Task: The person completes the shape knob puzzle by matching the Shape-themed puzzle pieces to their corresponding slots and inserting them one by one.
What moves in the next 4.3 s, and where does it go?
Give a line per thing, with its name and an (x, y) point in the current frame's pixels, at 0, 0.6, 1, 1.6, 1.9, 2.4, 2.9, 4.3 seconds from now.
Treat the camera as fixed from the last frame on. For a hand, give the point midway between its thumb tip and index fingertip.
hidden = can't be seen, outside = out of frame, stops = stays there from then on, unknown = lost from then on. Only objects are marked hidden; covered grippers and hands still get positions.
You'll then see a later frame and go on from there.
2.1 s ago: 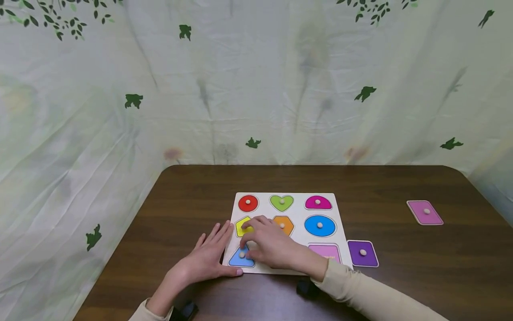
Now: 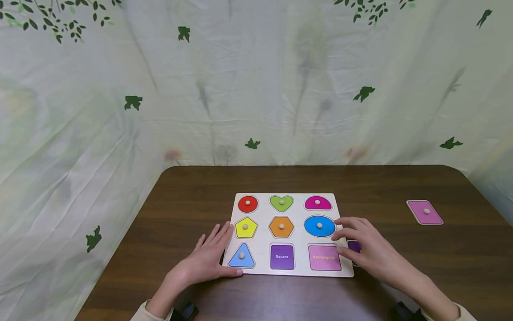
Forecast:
purple square puzzle piece: (359, 251) (359, 251) (363, 253) (363, 250) (359, 248) (347, 247) (331, 246) (286, 256)
right hand: (327, 249) (344, 252) (351, 254) (355, 252) (351, 249) (340, 250) (325, 250) (277, 257)

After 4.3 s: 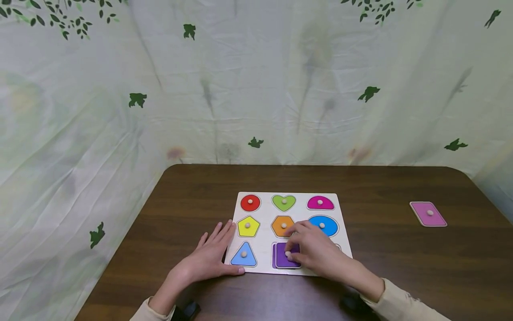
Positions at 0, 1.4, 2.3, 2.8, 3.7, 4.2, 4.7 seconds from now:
right hand: (279, 256) (309, 245) (367, 225) (399, 218) (423, 209) (425, 212) (425, 213)

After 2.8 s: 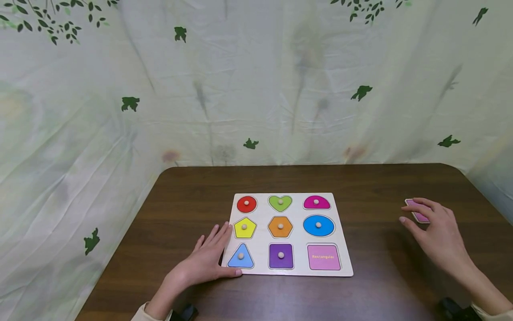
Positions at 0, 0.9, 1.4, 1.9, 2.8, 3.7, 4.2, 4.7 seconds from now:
pink rectangle puzzle piece: (422, 211) (423, 210) (423, 210) (423, 211) (419, 215) (400, 217) (387, 221) (370, 229)
right hand: (394, 216) (417, 206) (420, 208) (420, 210) (411, 213) (392, 216) (379, 222) (362, 232)

